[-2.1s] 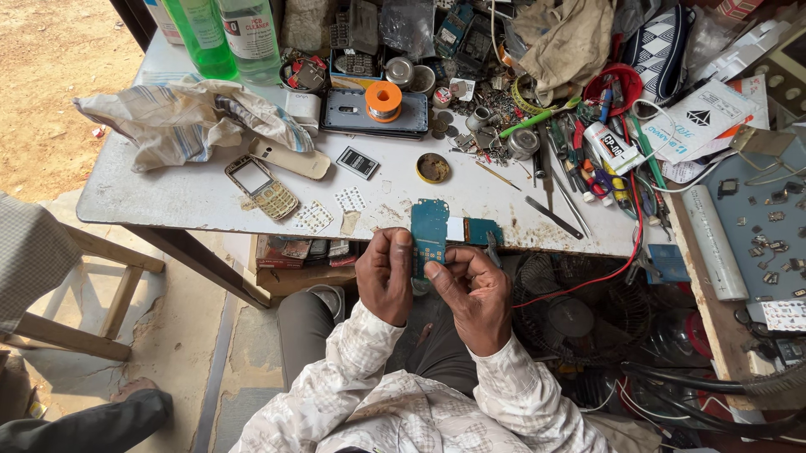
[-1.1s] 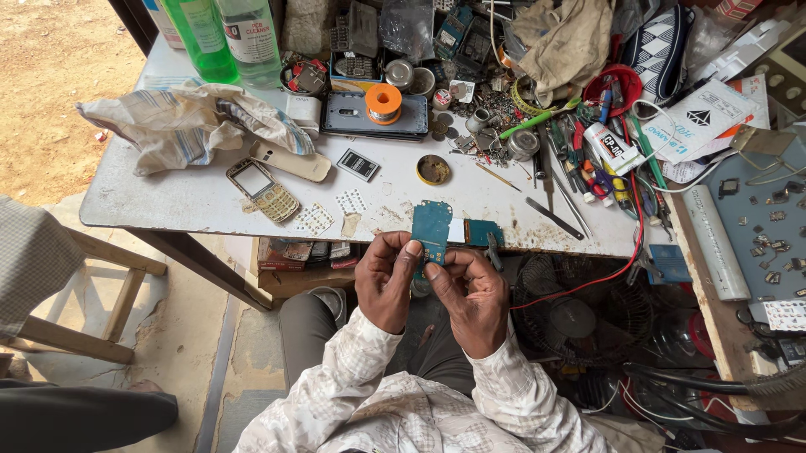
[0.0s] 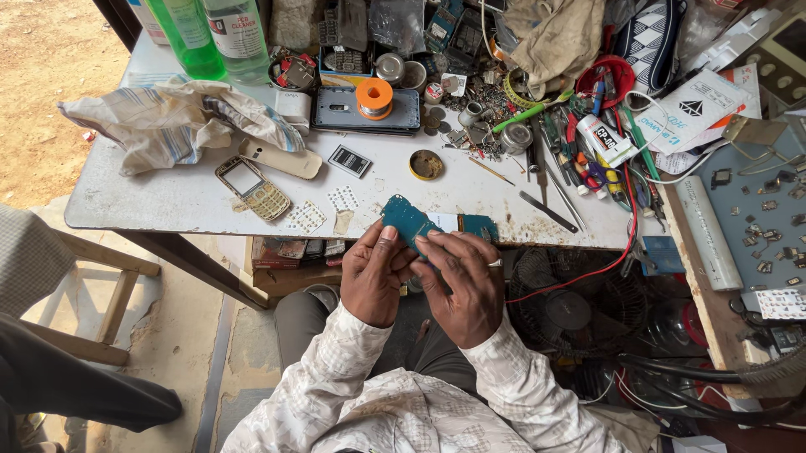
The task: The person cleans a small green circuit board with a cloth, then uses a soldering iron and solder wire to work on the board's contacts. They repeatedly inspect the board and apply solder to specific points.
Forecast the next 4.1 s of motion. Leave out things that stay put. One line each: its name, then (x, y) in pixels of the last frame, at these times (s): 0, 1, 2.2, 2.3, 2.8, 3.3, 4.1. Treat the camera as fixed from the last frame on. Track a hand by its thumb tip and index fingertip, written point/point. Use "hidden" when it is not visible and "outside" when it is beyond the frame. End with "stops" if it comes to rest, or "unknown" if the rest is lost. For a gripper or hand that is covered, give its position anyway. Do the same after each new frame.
small green circuit board: (411, 225) (415, 215) (405, 177) (407, 177) (400, 170) (393, 164) (389, 160)
thin black metal blade: (549, 211) (549, 211) (549, 211) (547, 214) (564, 197) (422, 172) (415, 182)
left hand: (388, 229)/(406, 213) (384, 212)/(400, 199) (398, 192)/(396, 153) (403, 191)/(403, 157) (401, 186)/(393, 149) (396, 187)/(370, 126) (398, 184)/(369, 129)
right hand: (420, 263)/(424, 238) (439, 245)/(441, 236) (546, 239)/(559, 220) (545, 254)/(560, 229) (561, 215)/(558, 197) (419, 181)/(416, 146) (402, 178)/(399, 167)

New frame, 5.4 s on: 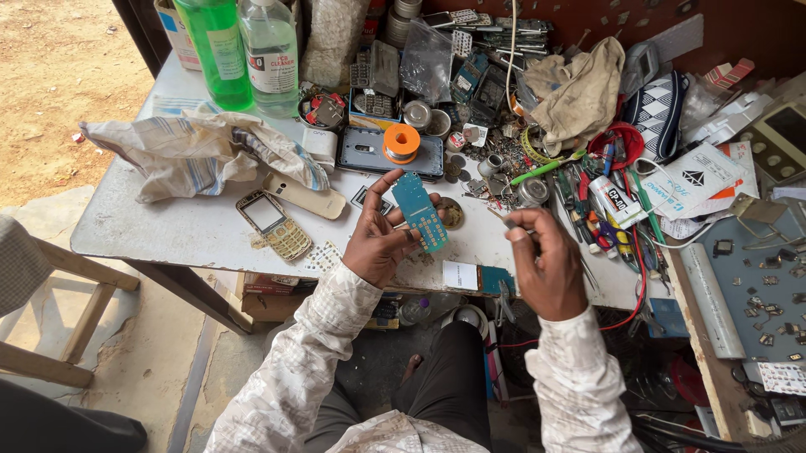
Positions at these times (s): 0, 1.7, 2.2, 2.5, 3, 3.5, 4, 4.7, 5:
small green circuit board: (419, 211) hidden hidden hidden (420, 192) (435, 199) stops
thin black metal blade: (514, 229) (530, 259) stops
yellow soldering iron: hidden outside outside outside outside (520, 282) (506, 271) stops
right hand: (515, 228)/(510, 219) outside outside outside outside (505, 285)/(531, 277) (491, 274)/(514, 267) (488, 274)/(509, 269) (488, 275)/(508, 270)

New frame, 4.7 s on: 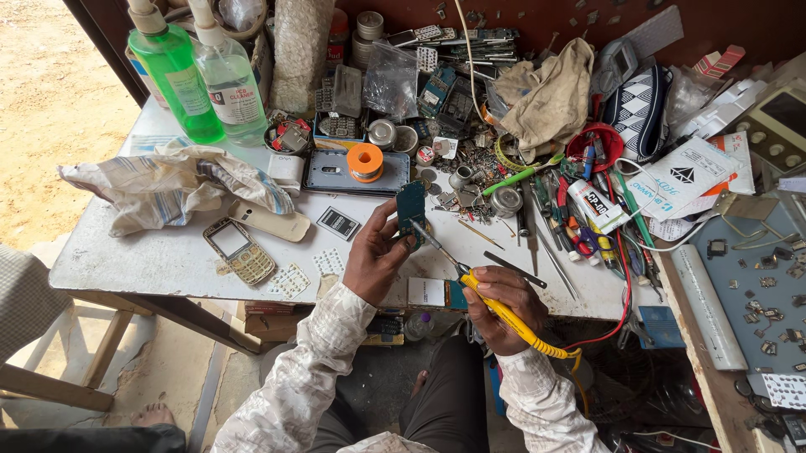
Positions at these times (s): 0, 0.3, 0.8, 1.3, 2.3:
left hand: (414, 240)/(408, 201) (413, 239)/(407, 201) (413, 239)/(407, 199) (411, 240)/(403, 199) (391, 222)/(402, 197)

